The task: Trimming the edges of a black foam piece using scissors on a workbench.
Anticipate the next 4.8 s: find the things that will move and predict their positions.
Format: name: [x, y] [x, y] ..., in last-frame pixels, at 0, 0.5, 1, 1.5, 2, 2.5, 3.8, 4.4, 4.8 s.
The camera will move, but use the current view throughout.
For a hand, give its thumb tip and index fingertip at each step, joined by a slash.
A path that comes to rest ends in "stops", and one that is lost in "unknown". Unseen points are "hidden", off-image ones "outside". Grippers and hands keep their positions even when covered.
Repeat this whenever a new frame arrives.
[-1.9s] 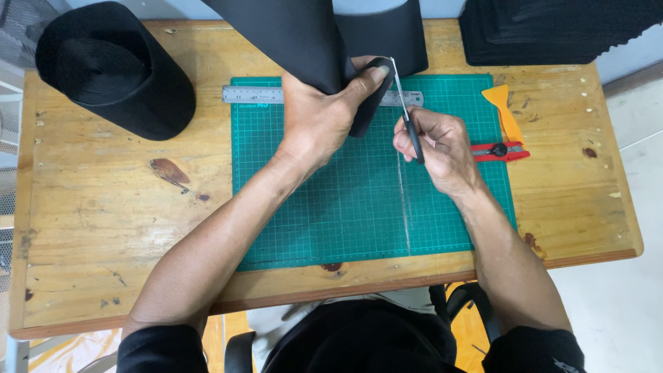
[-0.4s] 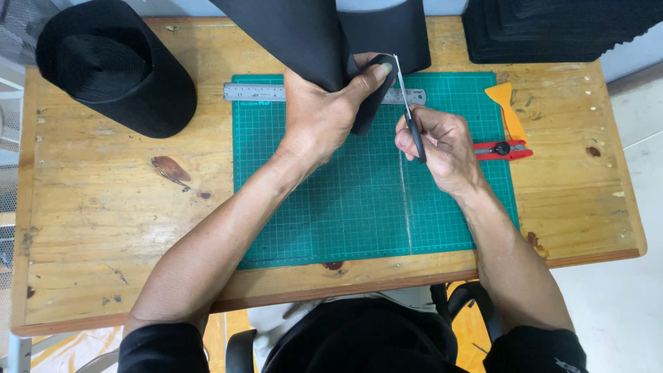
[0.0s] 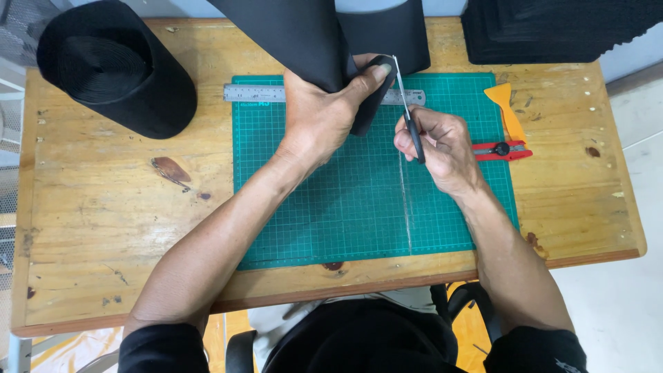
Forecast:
black foam piece: [308, 45] [308, 45] [306, 45] [300, 45] [303, 54] [306, 55] [316, 54] [325, 49] [329, 47]
left hand: [383, 68]/[379, 60] [382, 68]/[379, 60] [384, 68]/[380, 60] [387, 68]/[376, 64] [394, 77]/[383, 68] [397, 78]/[388, 73] [400, 79]/[393, 82] [398, 78]/[391, 74] [397, 76]/[390, 78]
right hand: [397, 137]/[402, 152] [397, 137]/[403, 151] [396, 134]/[401, 150] [392, 135]/[390, 148] [384, 139]/[386, 158] [390, 141]/[389, 156] stops

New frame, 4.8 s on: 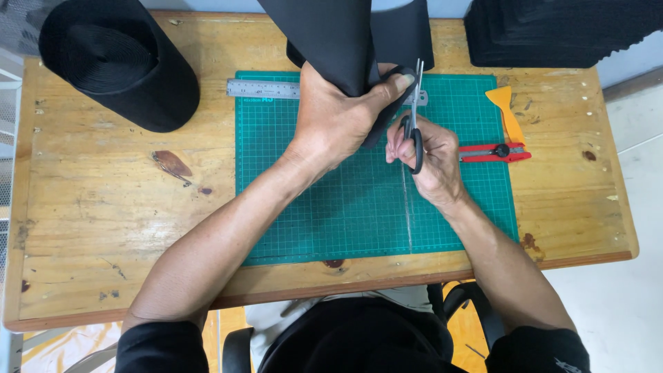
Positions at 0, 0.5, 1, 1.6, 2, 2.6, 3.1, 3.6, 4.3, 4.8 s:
black-handled scissors: [414, 116] [409, 118] [404, 120] [405, 121] [404, 122] [403, 123] [401, 124] [400, 125] [395, 127] [395, 127]
left hand: [406, 75]/[399, 76] [398, 78]/[390, 75] [395, 81]/[372, 82] [397, 84]/[371, 87] [394, 87]/[371, 83] [393, 88]/[374, 84] [388, 91]/[355, 87] [385, 90]/[355, 73] [375, 92]/[353, 67] [375, 92]/[358, 50]
right hand: [400, 146]/[395, 153] [395, 150]/[394, 155] [392, 151]/[392, 162] [399, 152]/[393, 162] [399, 154]/[392, 164] [397, 155]/[393, 164] [392, 158]/[392, 166] [394, 156]/[391, 164] [393, 156]/[394, 168] [387, 158]/[391, 163]

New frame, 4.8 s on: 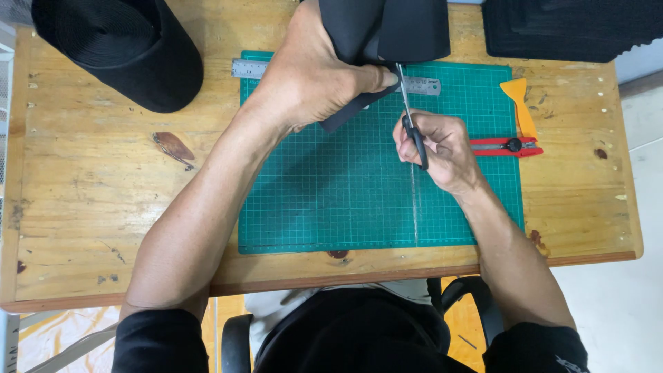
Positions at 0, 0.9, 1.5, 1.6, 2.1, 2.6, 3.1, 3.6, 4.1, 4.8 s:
black foam piece: [353, 31] [352, 22] [353, 28] [353, 29] [355, 29] [357, 31] [356, 34] [344, 17] [356, 19] [356, 26]
black-handled scissors: [408, 115] [422, 108] [413, 113] [412, 113] [413, 114] [412, 113] [410, 117] [431, 99] [430, 106] [425, 105]
left hand: [392, 75]/[376, 29] [401, 64]/[372, 52] [398, 72]/[364, 44] [397, 71]/[368, 43] [402, 73]/[380, 40] [401, 69]/[367, 51] [394, 73]/[377, 17] [400, 43]/[378, 35] [430, 63]/[411, 50] [424, 62]/[411, 54]
right hand: [399, 147]/[402, 152] [411, 142]/[409, 151] [422, 140]/[406, 157] [405, 141]/[406, 154] [421, 140]/[407, 156] [401, 143]/[405, 157] [417, 144]/[407, 162] [414, 128]/[417, 145] [419, 137]/[407, 147] [410, 132]/[406, 144]

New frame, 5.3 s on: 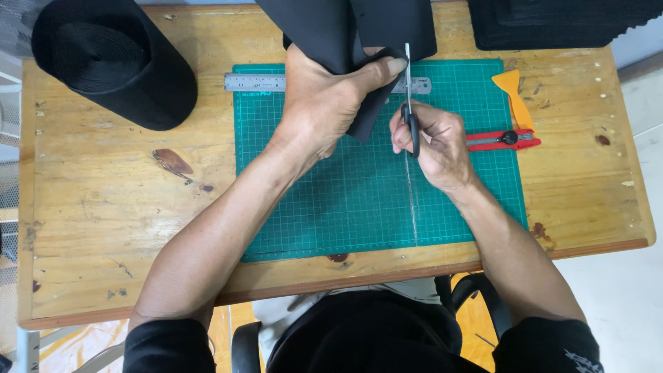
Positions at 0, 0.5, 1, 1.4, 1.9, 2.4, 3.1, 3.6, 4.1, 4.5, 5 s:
black foam piece: [331, 36] [323, 34] [325, 37] [323, 40] [322, 40] [322, 40] [325, 39] [325, 39] [327, 39] [297, 25] [312, 30]
black-handled scissors: [409, 102] [414, 99] [410, 100] [408, 101] [407, 101] [410, 100] [408, 103] [407, 103] [407, 102] [421, 93] [417, 101]
left hand: [401, 62]/[377, 57] [400, 53]/[382, 51] [401, 57]/[381, 57] [398, 55]/[374, 63] [398, 55]/[380, 55] [399, 54]/[389, 52] [396, 59]/[372, 63] [392, 58]/[364, 63] [392, 55]/[369, 62] [376, 31]/[366, 38] [400, 53]/[382, 54]
right hand: [394, 128]/[396, 145] [402, 129]/[394, 138] [400, 131]/[394, 142] [398, 132]/[391, 143] [397, 131]/[391, 144] [393, 128]/[398, 146] [401, 134]/[396, 148] [394, 131]/[398, 144] [399, 127]/[398, 144] [412, 122]/[404, 140] [410, 129]/[401, 141]

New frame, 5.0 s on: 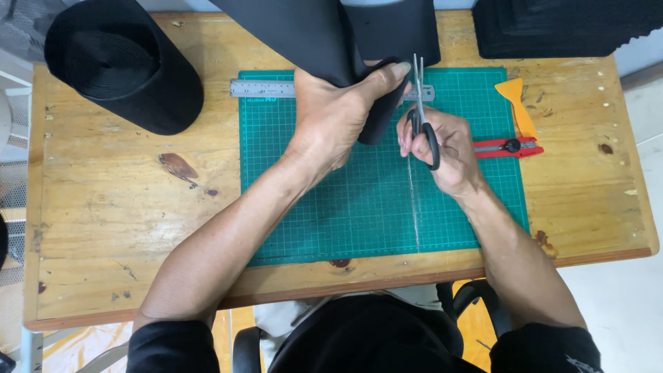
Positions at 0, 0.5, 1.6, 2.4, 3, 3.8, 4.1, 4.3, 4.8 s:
black foam piece: [319, 41] [328, 46] [328, 45] [311, 40] [336, 43] [348, 57] [313, 47] stops
black-handled scissors: [421, 110] [416, 110] [427, 101] [426, 125] [501, 80] [466, 80] [463, 82] [430, 100] [411, 111]
left hand: [405, 65]/[388, 65] [404, 69]/[384, 73] [399, 64]/[379, 64] [397, 56]/[357, 63] [402, 60]/[391, 58] [416, 87]/[410, 82] [380, 41]/[373, 46] [389, 46]/[374, 47] [398, 62]/[375, 52]
right hand: [414, 138]/[405, 149] [405, 139]/[403, 150] [431, 130]/[413, 148] [464, 148]/[423, 184] [480, 125]/[439, 97] [427, 107]/[459, 93] [434, 114]/[434, 106] [421, 123]/[409, 144] [398, 137]/[396, 156]

